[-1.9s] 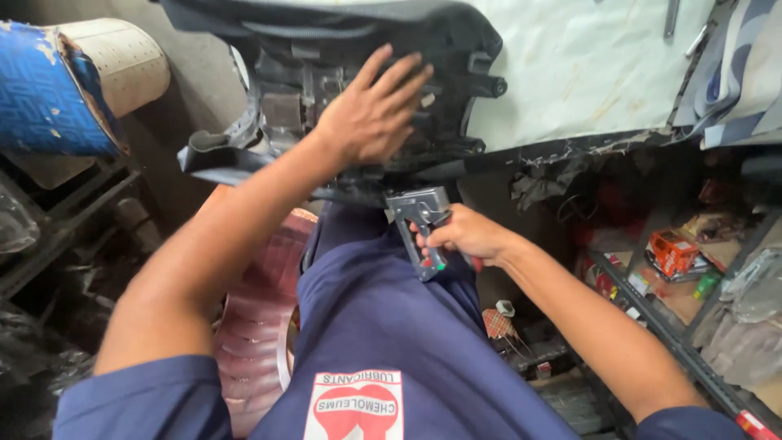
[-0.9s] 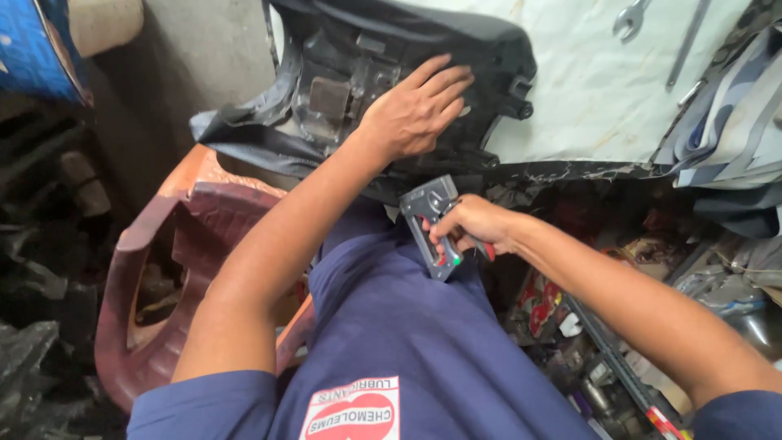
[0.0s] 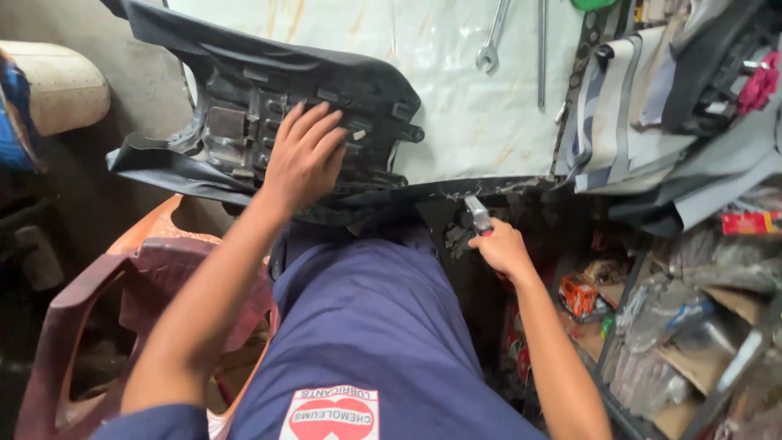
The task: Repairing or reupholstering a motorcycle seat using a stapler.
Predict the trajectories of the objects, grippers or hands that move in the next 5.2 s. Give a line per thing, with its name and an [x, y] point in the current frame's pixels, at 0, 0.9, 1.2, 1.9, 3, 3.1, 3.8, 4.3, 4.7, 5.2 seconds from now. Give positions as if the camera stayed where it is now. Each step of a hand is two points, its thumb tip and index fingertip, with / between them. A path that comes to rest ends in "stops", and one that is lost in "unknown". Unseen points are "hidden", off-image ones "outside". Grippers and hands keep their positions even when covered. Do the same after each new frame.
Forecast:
black motorcycle seat: [281, 116] [288, 114] [369, 147] [395, 61] [366, 53] [367, 64] [338, 91] [323, 110] [328, 120] [341, 117]
metal staple gun with red handle: [480, 218] [494, 109] stops
left hand: [339, 147]/[341, 131] [238, 176]/[242, 149] [296, 126]/[320, 125] [283, 151]/[316, 75] outside outside [372, 233]/[375, 231] [323, 97]/[237, 93] [312, 72]/[254, 105] [298, 66]/[266, 114]
right hand: [475, 239]/[480, 239] [439, 79]/[416, 103] [428, 98]/[420, 102] outside [426, 160]/[427, 185] [401, 188]/[394, 199] outside [339, 106]/[401, 55] [319, 75]/[395, 37] [337, 64]/[396, 53]

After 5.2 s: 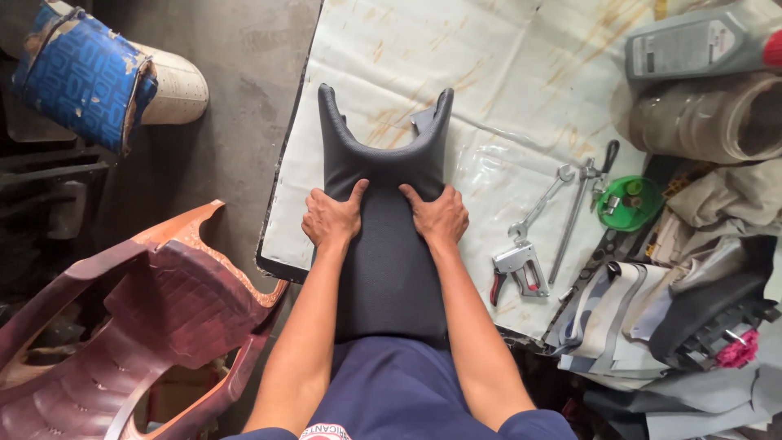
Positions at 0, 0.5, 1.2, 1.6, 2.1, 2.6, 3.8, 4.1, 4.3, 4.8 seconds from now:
black motorcycle seat: [386, 226] [389, 227] [389, 227] [391, 232] [394, 229] [391, 230] [342, 224] [339, 221] [339, 226] [329, 237]
left hand: [368, 181]/[326, 202] [368, 180]/[326, 201] [360, 176]/[323, 201] [355, 177]/[320, 201] [354, 173]/[322, 197] [348, 159]/[319, 193] [387, 207]/[328, 207] [386, 207]/[332, 205] [384, 207]/[332, 204] [372, 200]/[333, 206]
right hand: [398, 188]/[447, 190] [415, 183]/[450, 191] [432, 173]/[452, 194] [438, 169]/[451, 193] [446, 162]/[455, 187] [450, 163]/[454, 197] [391, 239]/[407, 226] [389, 214]/[397, 147] [382, 210]/[396, 144] [375, 198]/[390, 158]

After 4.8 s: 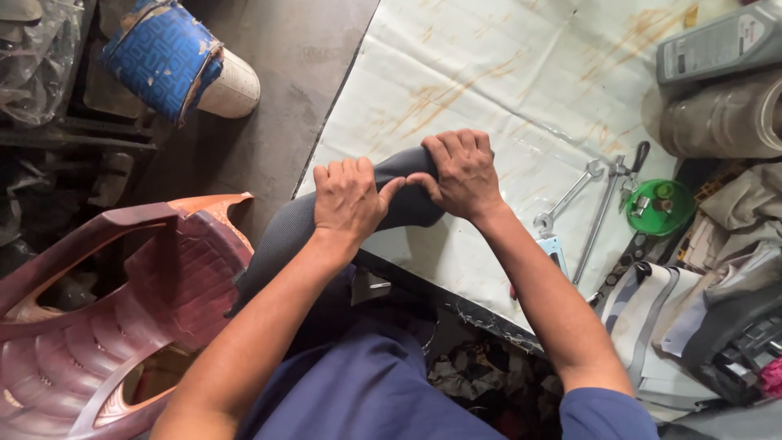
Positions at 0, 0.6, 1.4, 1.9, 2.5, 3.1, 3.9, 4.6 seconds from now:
black motorcycle seat: [354, 214] [355, 222] [363, 213] [348, 220] [353, 224] [332, 214] [345, 194] [347, 195]
left hand: [402, 184]/[363, 184] [393, 161]/[360, 179] [394, 165]/[372, 194] [402, 190]/[383, 155] [400, 195]/[392, 151] [404, 238]/[408, 233] [390, 262]/[397, 254] [396, 258]/[386, 264]
right hand: [406, 181]/[426, 142] [400, 181]/[414, 157] [396, 168]/[403, 156] [388, 159]/[397, 157] [397, 153]/[410, 174] [421, 211]/[429, 221] [424, 266]/[410, 250] [517, 257]/[570, 244]

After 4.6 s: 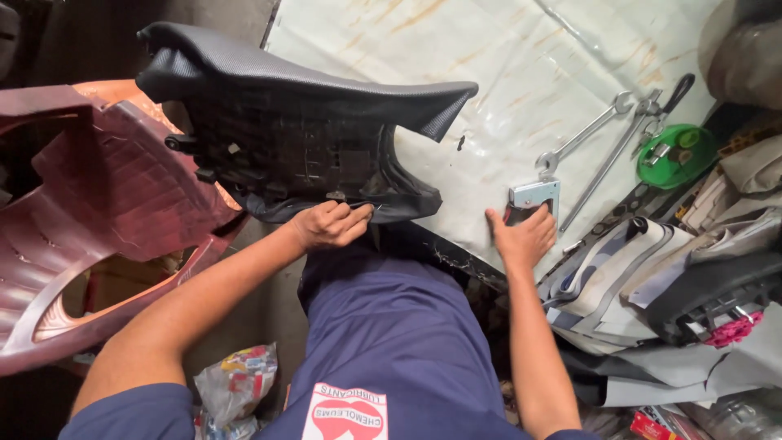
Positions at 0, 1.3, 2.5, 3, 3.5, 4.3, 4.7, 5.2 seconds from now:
black motorcycle seat: [305, 134] [297, 123] [355, 173] [347, 177] [355, 176] [352, 171] [343, 166] [314, 148]
metal staple gun with red handle: [534, 203] [411, 213] [502, 225] stops
left hand: [362, 215]/[351, 221] [356, 212]/[355, 213] [338, 58]/[354, 63] [331, 75]/[348, 82] [333, 94]/[350, 90] [333, 92]/[319, 98] [319, 80]/[331, 101] [349, 107]/[346, 95]
right hand: [493, 212]/[549, 204] [419, 230]/[426, 221] [394, 226]/[409, 213] [361, 185]/[357, 132] [340, 118]/[332, 89] [333, 107]/[321, 55] [314, 94]/[347, 54] [379, 87]/[414, 99]

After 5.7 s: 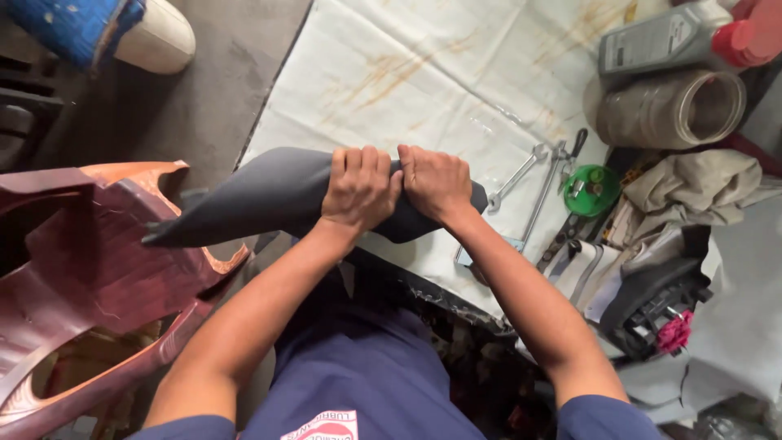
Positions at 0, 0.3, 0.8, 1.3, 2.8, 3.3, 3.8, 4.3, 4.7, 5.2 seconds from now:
black motorcycle seat: [330, 196] [320, 196] [334, 228] [354, 236] [325, 184] [318, 187] [324, 181] [320, 180] [342, 209] [353, 218]
metal staple gun with red handle: [470, 258] [470, 258] [470, 258] [470, 258] [474, 265] [376, 238] [365, 242] [417, 257] [510, 284] [514, 285]
left hand: [399, 174]/[378, 165] [393, 161]/[372, 158] [384, 205]/[373, 198] [374, 238]/[378, 213] [355, 260]/[365, 247] [358, 260]/[361, 247] [362, 264]/[358, 258] [359, 262]/[362, 253] [367, 241]/[387, 221] [297, 190]/[279, 169]
right hand: [400, 148]/[412, 170] [356, 266]/[364, 237] [382, 230]/[388, 201] [385, 218]/[393, 202] [481, 287]/[484, 271] [417, 250]/[413, 244] [408, 255]/[418, 246] [452, 289]/[443, 267] [467, 277]/[491, 265] [412, 221]/[411, 225]

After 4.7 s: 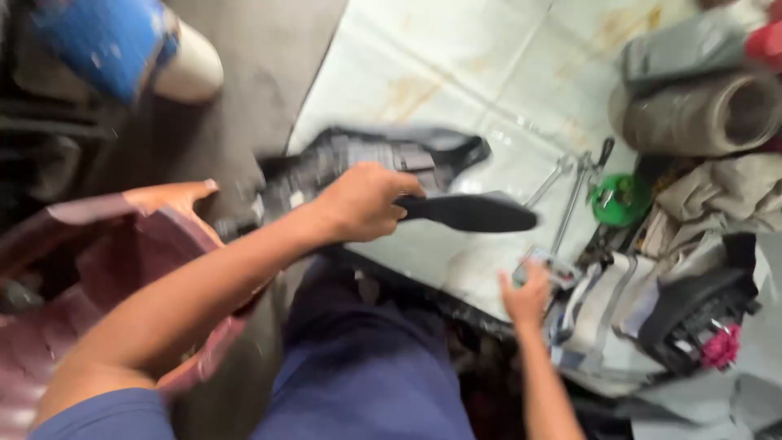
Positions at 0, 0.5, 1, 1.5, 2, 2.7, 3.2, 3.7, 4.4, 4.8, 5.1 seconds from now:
black motorcycle seat: [373, 183] [383, 202] [415, 207] [409, 232] [420, 223] [408, 233] [412, 230] [412, 238] [391, 250] [377, 271] [370, 278]
left hand: [398, 215]/[418, 197] [329, 172]/[312, 155] [351, 243]/[353, 225] [357, 197]/[350, 128] [356, 204]/[341, 134] [362, 198]/[327, 141] [362, 187]/[332, 147] [362, 178]/[328, 147] [351, 206]/[312, 177] [348, 238]/[309, 213] [343, 249]/[306, 219]
right hand: [499, 270]/[525, 258] [442, 204]/[441, 212] [400, 245]/[400, 246] [300, 274]/[327, 247] [330, 253]/[357, 222] [359, 220]/[371, 189] [362, 225]/[369, 189] [373, 192]/[390, 165] [368, 219]/[409, 201] [363, 245]/[409, 253] [361, 254]/[405, 267]

